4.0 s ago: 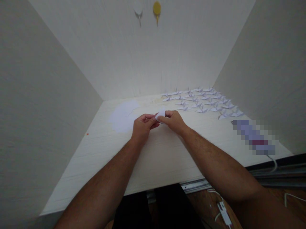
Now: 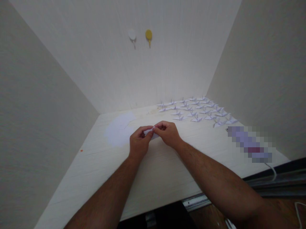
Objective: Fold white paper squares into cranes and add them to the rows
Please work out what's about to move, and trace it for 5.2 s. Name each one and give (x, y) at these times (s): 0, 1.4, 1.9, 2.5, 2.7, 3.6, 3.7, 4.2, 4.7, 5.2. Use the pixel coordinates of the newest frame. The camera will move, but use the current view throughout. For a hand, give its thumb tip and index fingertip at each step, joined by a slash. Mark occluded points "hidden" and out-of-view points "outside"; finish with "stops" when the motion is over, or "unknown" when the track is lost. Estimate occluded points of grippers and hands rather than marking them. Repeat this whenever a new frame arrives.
left hand: (153, 131)/(152, 127) (157, 133)/(156, 136) (159, 132)/(157, 138) (159, 134)/(159, 137) (154, 132)/(153, 136) (147, 128)/(146, 129) (148, 128)/(147, 129) (150, 130)/(149, 131) (148, 129)/(148, 131) (156, 137)/(154, 133)
right hand: (153, 129)/(154, 130) (156, 127)/(158, 128) (157, 125)/(159, 127) (158, 124)/(160, 126) (157, 124)/(158, 126) (156, 128)/(157, 129) (156, 129)/(157, 130) (156, 132)/(156, 133) (154, 133)/(155, 134) (156, 127)/(158, 128)

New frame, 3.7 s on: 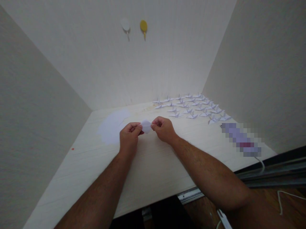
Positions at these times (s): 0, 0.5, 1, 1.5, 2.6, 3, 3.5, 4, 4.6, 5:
folded white paper square: (146, 127) (146, 131) (144, 133) (149, 130) (146, 128) (147, 130) (149, 129) (149, 131) (146, 132) (147, 133)
left hand: (143, 125)/(142, 125) (145, 127)/(144, 128) (143, 125)/(143, 128) (151, 133)/(149, 130) (146, 126)/(144, 129) (145, 127)/(145, 129) (144, 128)/(145, 130) (144, 129)/(144, 131) (143, 129)/(141, 130) (143, 130)/(141, 130)

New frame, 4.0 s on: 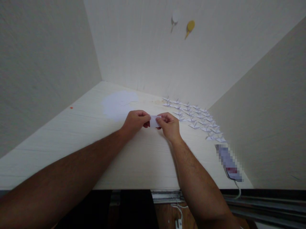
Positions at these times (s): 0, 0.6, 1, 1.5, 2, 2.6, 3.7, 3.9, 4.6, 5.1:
right hand: (157, 118)/(157, 118) (155, 121)/(155, 120) (156, 123)/(156, 122) (156, 123)/(157, 122) (158, 120)/(157, 118) (156, 120)/(159, 123) (154, 123)/(157, 126) stops

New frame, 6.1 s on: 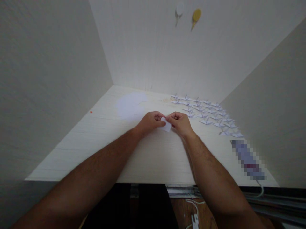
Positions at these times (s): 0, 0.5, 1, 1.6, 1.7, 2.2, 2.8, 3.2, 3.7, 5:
folded white paper square: (166, 125) (163, 116) (162, 116) (164, 121) (165, 122) (165, 122) (165, 120) (165, 121) (163, 120) (162, 115)
left hand: (166, 124)/(165, 119) (163, 117)/(159, 114) (162, 118)/(160, 114) (166, 124)/(164, 122) (167, 122)/(164, 123) (166, 123)/(163, 125) (165, 121)/(163, 122) (166, 120)/(163, 122) (164, 117)/(160, 120) (162, 112)/(158, 116)
right hand: (166, 117)/(168, 119) (168, 117)/(169, 113) (169, 119)/(167, 114) (168, 119)/(168, 120) (167, 119)/(168, 119) (166, 120)/(168, 119) (166, 119)/(168, 121) stops

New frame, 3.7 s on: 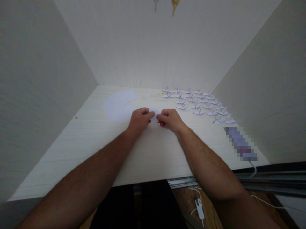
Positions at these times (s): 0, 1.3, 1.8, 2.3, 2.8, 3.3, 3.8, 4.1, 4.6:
folded white paper square: (155, 116) (152, 112) (153, 110) (155, 111) (155, 115) stops

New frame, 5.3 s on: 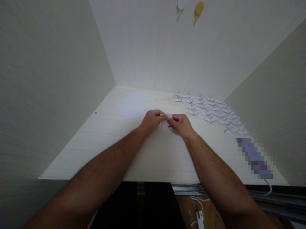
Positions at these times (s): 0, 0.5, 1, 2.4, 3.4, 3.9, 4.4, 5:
folded white paper square: (166, 120) (166, 118) (166, 115) (166, 112) (168, 117) (167, 114) (167, 118) (168, 118)
left hand: (169, 116)/(166, 119) (168, 113)/(164, 117) (167, 114)/(161, 118) (167, 116)/(164, 118) (169, 116)/(170, 114) (168, 115)/(163, 114) (167, 115)/(164, 115) (166, 114)/(165, 116)
right hand: (166, 119)/(172, 126) (168, 118)/(170, 125) (169, 115)/(171, 120) (171, 113)/(172, 113) (174, 113)/(174, 113) (172, 112)/(171, 112) (169, 115)/(170, 116) (170, 115)/(169, 113)

